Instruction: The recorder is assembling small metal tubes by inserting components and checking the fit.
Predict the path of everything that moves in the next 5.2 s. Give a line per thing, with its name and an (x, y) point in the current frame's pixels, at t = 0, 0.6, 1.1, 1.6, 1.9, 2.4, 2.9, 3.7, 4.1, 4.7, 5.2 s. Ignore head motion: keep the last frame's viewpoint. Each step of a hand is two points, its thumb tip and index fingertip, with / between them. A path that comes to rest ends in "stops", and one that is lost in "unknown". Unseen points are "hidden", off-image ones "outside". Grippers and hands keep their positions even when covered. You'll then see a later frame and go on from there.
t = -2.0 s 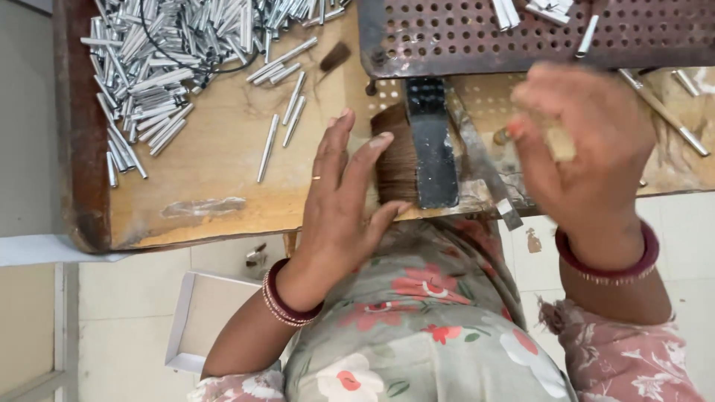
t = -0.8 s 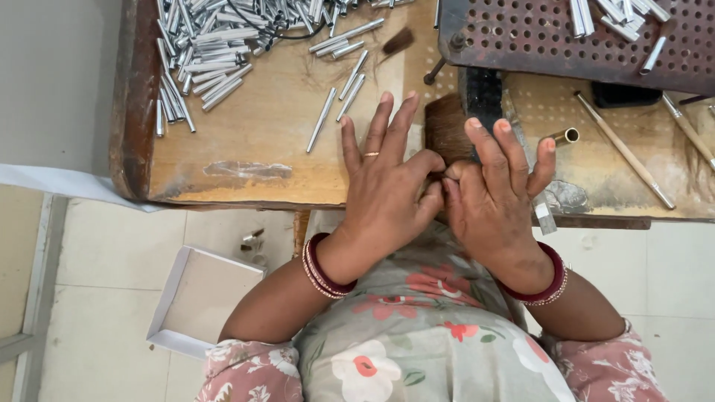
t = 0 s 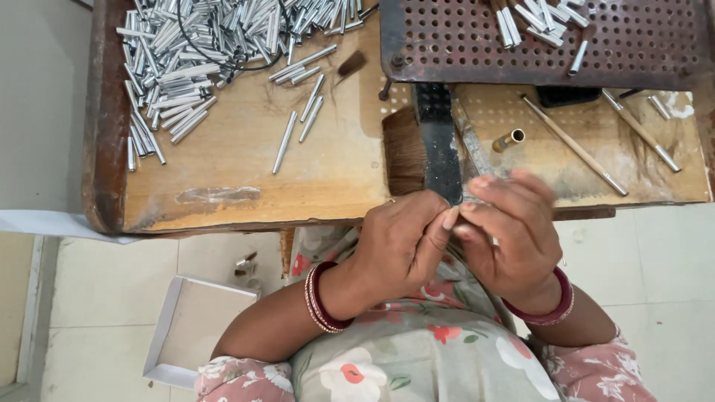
tuft of brown bristles: (457, 217) (471, 221) (537, 171) hidden hidden hidden hidden hidden hidden (538, 143) (505, 205)
short brass tube: (509, 141) (509, 141) (509, 141) (521, 141) (528, 142) (539, 143) (533, 148) (533, 146) (529, 142) (529, 150) (529, 150)
left hand: (454, 215)/(445, 220) (447, 214)/(443, 225) (475, 261)/(465, 250) (513, 169)/(543, 88) (496, 163)/(539, 83) (466, 173)/(451, 155) (395, 154)/(383, 161) (387, 158)/(374, 151) (385, 159)/(373, 152) (407, 169)/(396, 155) (494, 203)/(489, 203)
right hand: (459, 222)/(472, 206) (477, 236)/(497, 184) (554, 168)/(551, 171) (535, 143)/(543, 145) (508, 185)/(549, 124) (503, 145)/(523, 132) (507, 156)/(527, 150) (501, 155)/(523, 151) (498, 153)/(521, 151) (529, 138)/(538, 145) (534, 207)/(524, 200)

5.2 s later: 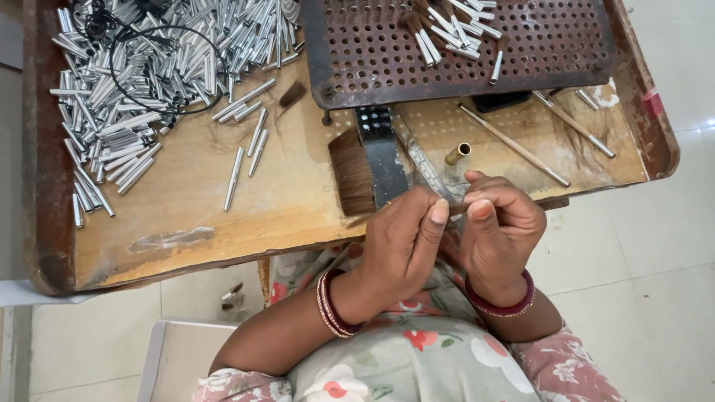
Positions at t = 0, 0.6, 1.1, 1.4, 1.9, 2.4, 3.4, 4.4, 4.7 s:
tuft of brown bristles: (456, 209) (424, 210) (430, 220) (457, 207) (465, 197) (476, 202) (466, 227) (438, 240) (441, 239)
silver metal tube: hidden hidden hidden hidden hidden hidden (431, 234) (417, 243) (410, 240)
left hand: (443, 209)/(440, 209) (402, 208)/(403, 214) (419, 220)/(419, 223) (375, 208)/(377, 194) (183, 158)/(182, 156) (207, 131)/(206, 121) (420, 240)/(422, 226) (407, 245)/(405, 236) (402, 240)/(396, 234)
right hand: (482, 207)/(475, 200) (489, 209)/(496, 206) (422, 233)/(430, 212) (446, 208)/(452, 199) (457, 195)/(465, 187) (465, 204)/(474, 192) (455, 224)/(464, 211) (426, 250)/(434, 230) (452, 313)/(444, 214)

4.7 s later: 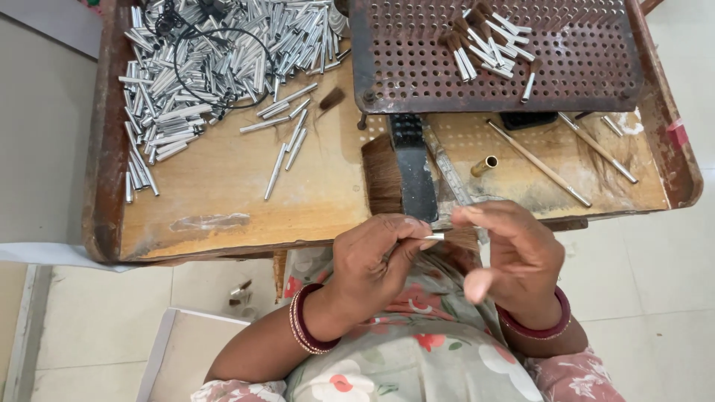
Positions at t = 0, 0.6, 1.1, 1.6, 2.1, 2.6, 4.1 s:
tuft of brown bristles: (460, 238) hidden hidden hidden hidden (362, 189) hidden
silver metal tube: (431, 237) (436, 243) (470, 232) (415, 209) (366, 191) (382, 199) (428, 254)
wooden stick with metal tip: (538, 163) (538, 163) (538, 163) (538, 163) (524, 223) (453, 228) (534, 172)
left hand: (423, 237)/(418, 230) (431, 246)/(428, 234) (407, 233)/(412, 224) (427, 228)/(427, 219) (366, 198)/(367, 190) (379, 204)/(382, 196) (405, 230)/(408, 237)
right hand: (469, 301)/(466, 213) (460, 324)/(470, 219) (472, 235)/(476, 221) (463, 211)/(470, 200) (507, 216)/(520, 207) (460, 233)/(467, 225) (429, 263)/(439, 250)

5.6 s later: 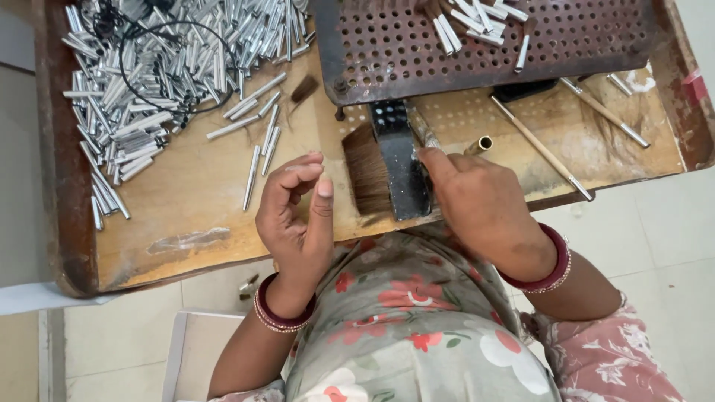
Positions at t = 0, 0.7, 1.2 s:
left hand: (327, 180)/(316, 168) (360, 195)/(336, 156) (389, 242)/(362, 154)
right hand: (438, 171)/(427, 150) (513, 51)/(535, 41) (406, 209)/(411, 192)

